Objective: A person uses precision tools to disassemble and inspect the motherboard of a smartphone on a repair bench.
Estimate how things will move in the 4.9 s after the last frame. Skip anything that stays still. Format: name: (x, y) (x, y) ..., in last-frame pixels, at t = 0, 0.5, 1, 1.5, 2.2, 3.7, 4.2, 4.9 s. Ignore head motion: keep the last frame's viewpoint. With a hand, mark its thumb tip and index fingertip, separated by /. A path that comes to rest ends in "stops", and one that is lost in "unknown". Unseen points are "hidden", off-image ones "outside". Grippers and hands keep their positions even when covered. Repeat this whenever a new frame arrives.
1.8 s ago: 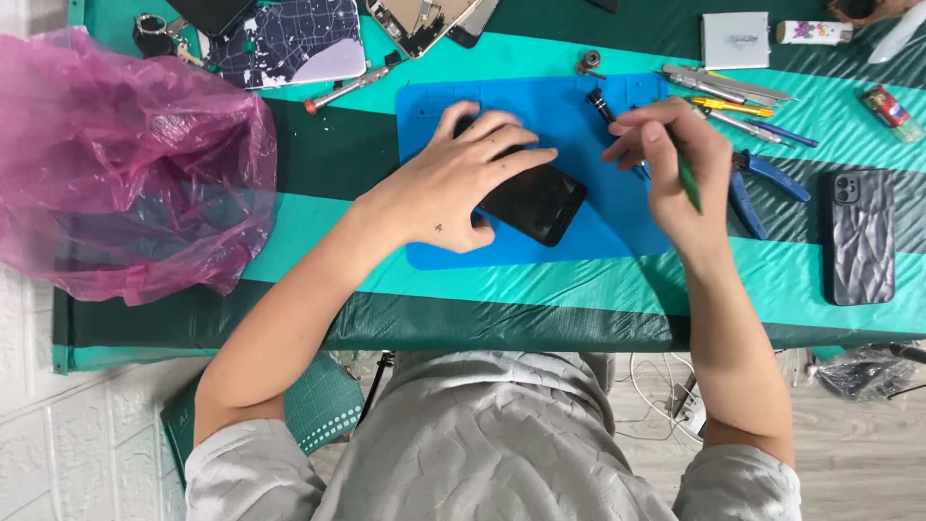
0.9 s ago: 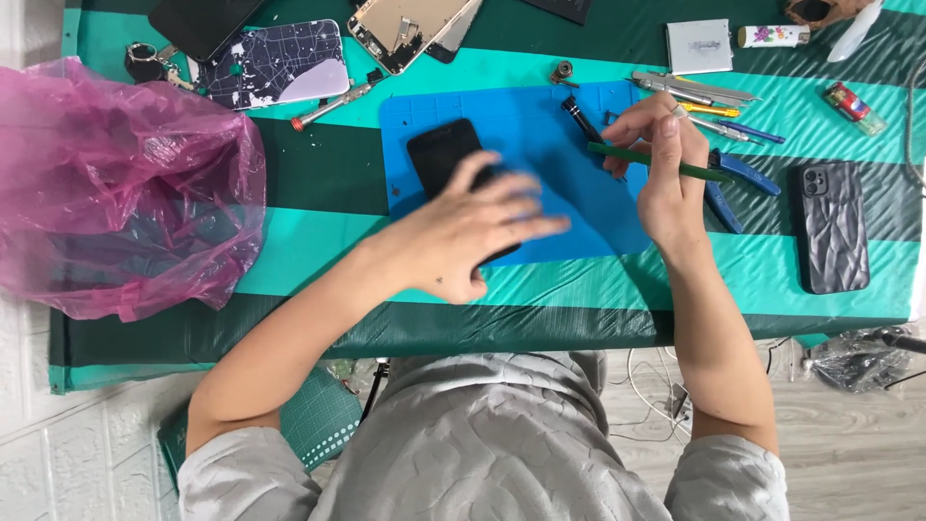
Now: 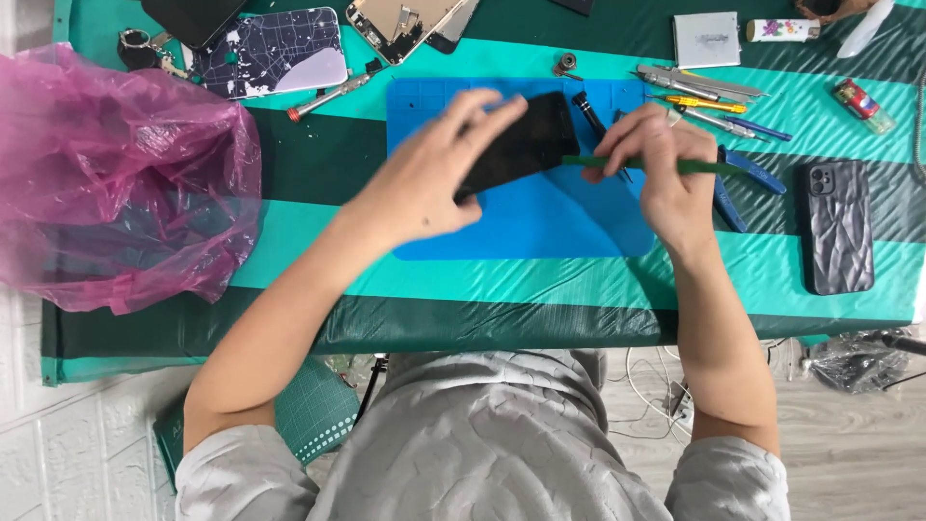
smartphone body with screen and motherboard: (509, 143) (499, 142) (497, 144) (499, 145) (500, 143) (506, 140) (506, 133) (480, 71)
green pry tool: (648, 164) (611, 164) (574, 176) (563, 195) (557, 243) (533, 238) (631, 182) (540, 211)
left hand: (475, 208)/(520, 102) (464, 193)/(480, 93) (463, 197)/(483, 102) (466, 196)/(483, 107) (486, 189)/(491, 98) (491, 192)/(494, 96) (482, 163)/(501, 113) (418, 67)/(429, 66)
right hand: (651, 117)/(607, 175) (549, 172)/(567, 159) (534, 187)/(536, 184) (538, 188)/(533, 197) (529, 210)/(524, 208) (514, 200)/(512, 203) (607, 184)/(584, 186) (537, 196)/(529, 188)

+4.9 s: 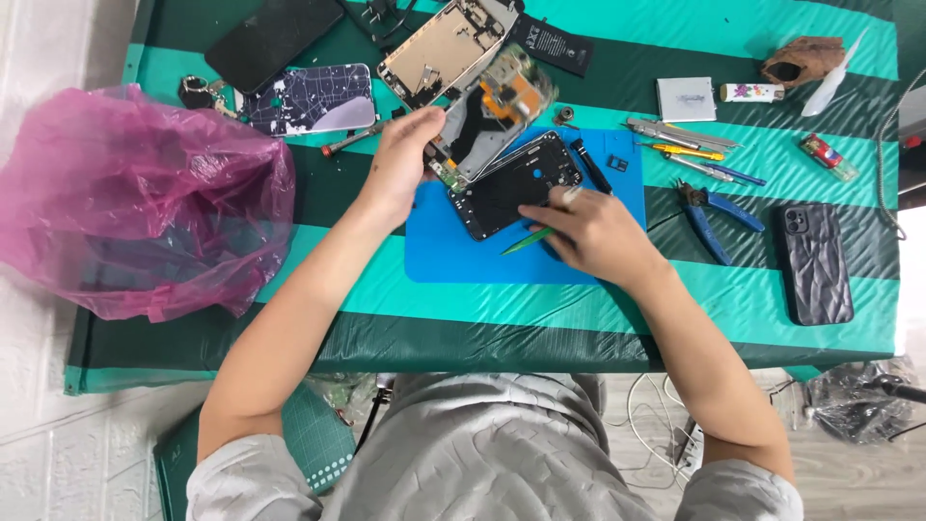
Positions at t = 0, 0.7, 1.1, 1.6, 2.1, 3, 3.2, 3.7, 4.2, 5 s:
smartphone body with screen and motherboard: (489, 116) (475, 106) (504, 118) (524, 144) (537, 159) (539, 158) (540, 155) (534, 152) (525, 168) (511, 207)
black phone back cover: (517, 185) (665, 84) (662, 56) (658, 62) stops
green pry tool: (541, 234) (671, 139) (642, 75) (621, 110) (589, 162) (601, 138) (608, 139) stops
left hand: (436, 111)/(444, 111) (438, 133)/(449, 120) (474, 157)/(477, 117) (493, 182)/(503, 142) (506, 189)/(519, 147) (518, 205)/(516, 146) (519, 202)/(517, 141) (516, 200)/(513, 142) (482, 175)/(502, 156) (501, 246)/(510, 174)
right hand: (539, 221)/(531, 215) (683, 113)/(669, 111) (627, 87)/(651, 47) (614, 144)/(616, 126) (559, 181)/(569, 178) (566, 178)/(575, 180) (596, 159)/(604, 168) (593, 173)/(600, 176) (611, 177)/(606, 148) (582, 204)/(623, 157)

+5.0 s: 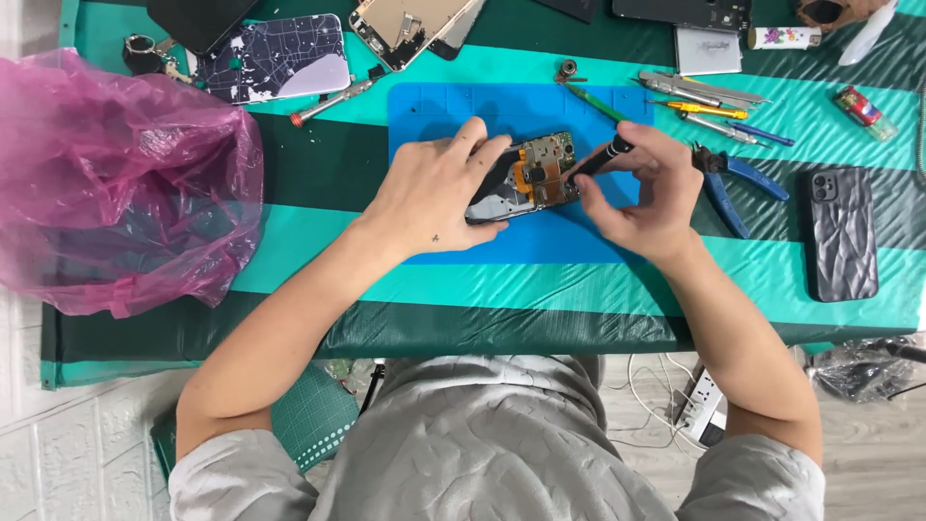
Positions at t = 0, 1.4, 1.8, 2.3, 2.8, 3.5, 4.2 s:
black precision screwdriver: (596, 159) (581, 165) (562, 178) stops
left hand: (496, 226)/(505, 145) (523, 211)/(515, 204) (522, 210)/(518, 204) (516, 209)/(513, 186) (516, 210)/(507, 192) (516, 208)/(510, 189) (516, 205)/(516, 184)
right hand: (586, 179)/(636, 124) (567, 183)/(583, 126) (553, 191)/(557, 153) (548, 188)/(553, 151) (548, 188)/(557, 150) (546, 186)/(556, 152) (546, 191)/(544, 161)

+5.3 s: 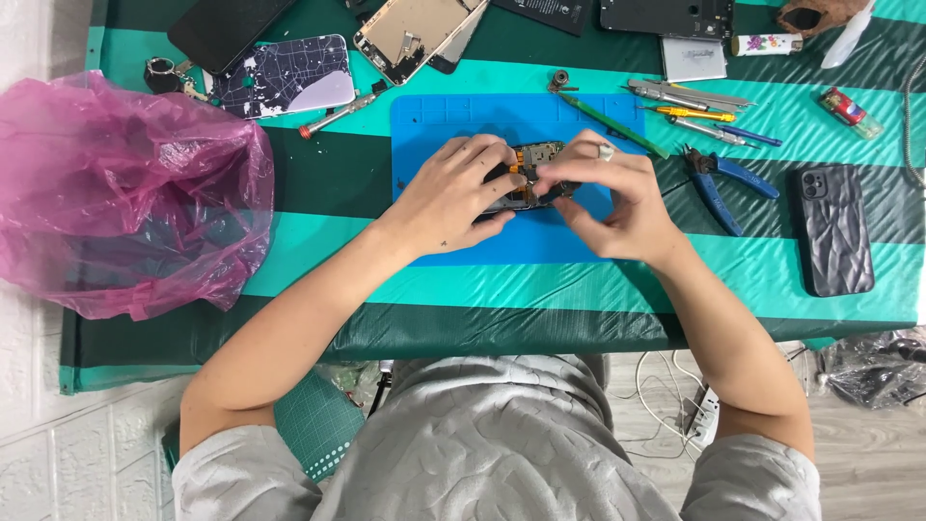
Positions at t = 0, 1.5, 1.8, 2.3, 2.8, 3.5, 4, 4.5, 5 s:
black precision screwdriver: (556, 188) (550, 182) (548, 182) (550, 180) (583, 157) (605, 135) (617, 129) stops
left hand: (510, 209)/(514, 184) (510, 208)/(514, 187) (510, 209)/(514, 188) (510, 209)/(510, 188) (510, 208)/(515, 185) (519, 175)/(506, 173) (465, 103)/(466, 104) (477, 108)/(479, 106) (478, 112)/(482, 114)
right hand: (541, 200)/(530, 171) (532, 186)/(534, 143) (536, 192)/(532, 146) (546, 195)/(536, 141) (559, 168)/(584, 109) (584, 136)/(622, 92) (599, 129)/(640, 86) (591, 133)/(630, 91) (591, 133)/(627, 92)

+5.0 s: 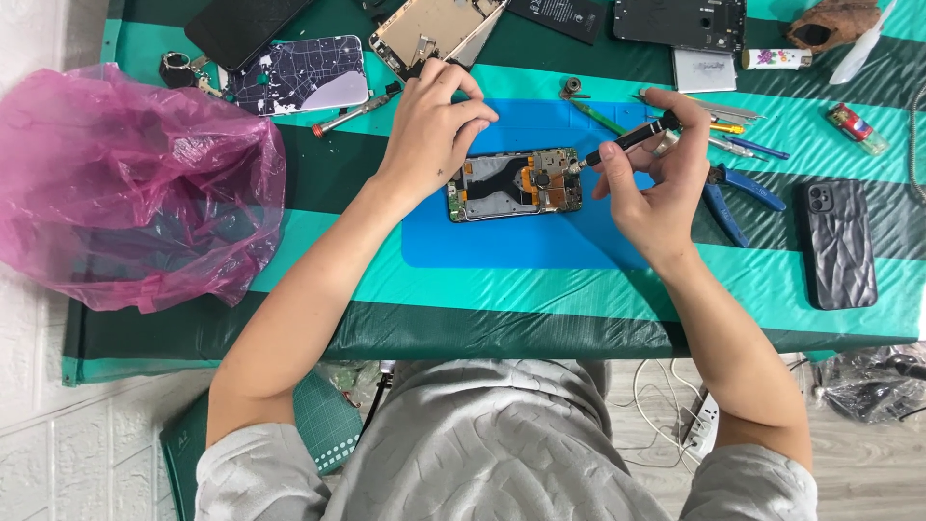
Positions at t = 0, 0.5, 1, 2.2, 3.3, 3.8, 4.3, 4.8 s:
black precision screwdriver: (627, 140) (603, 153) (580, 165) (573, 167) (560, 165) (553, 182) (565, 177) (569, 197)
left hand: (491, 117)/(495, 118) (490, 133)/(510, 131) (528, 201)/(526, 196) (527, 201)/(525, 194) (477, 104)/(470, 107) (477, 107)/(467, 112) (451, 93)/(469, 97) (509, 71)/(501, 63)
right hand: (605, 141)/(643, 102) (580, 163)/(610, 122) (568, 174)/(585, 127) (559, 176)/(570, 134) (550, 176)/(550, 131) (540, 195)/(547, 156) (552, 189)/(564, 142) (559, 190)/(554, 164)

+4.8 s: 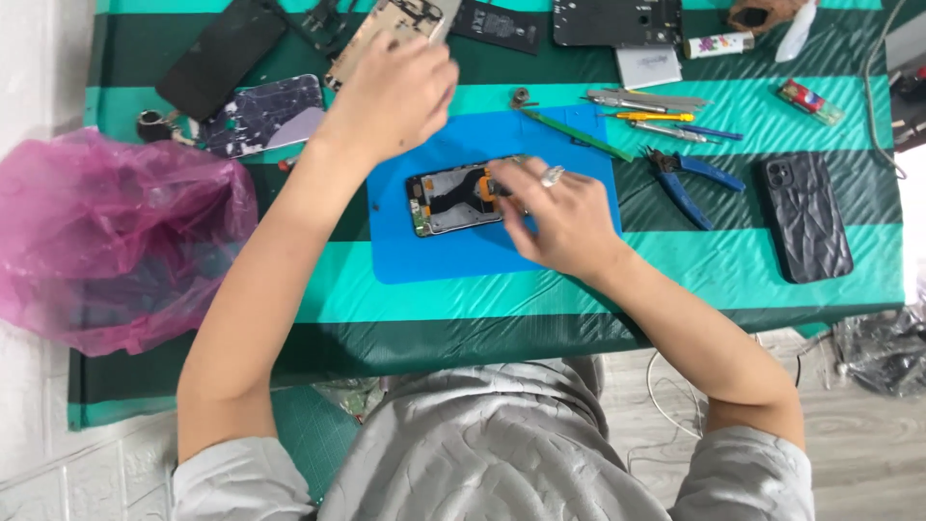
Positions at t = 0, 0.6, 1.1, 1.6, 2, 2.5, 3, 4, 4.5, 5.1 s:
black precision screwdriver: (515, 200) (514, 182) (512, 168) (502, 176) (507, 171) (505, 169) (521, 160) (519, 165) (511, 172) (505, 178)
left hand: (451, 88)/(443, 81) (578, 107)/(575, 106) (475, 152)/(471, 156) (483, 219)/(476, 202) stops
right hand: (506, 194)/(495, 170) (517, 194)/(482, 177) (490, 176)/(499, 131) (507, 190)/(480, 141) (506, 176)/(492, 136) (497, 183)/(493, 130) (508, 171)/(519, 114) (503, 176)/(507, 127) (499, 179)/(500, 133) (509, 190)/(493, 136)

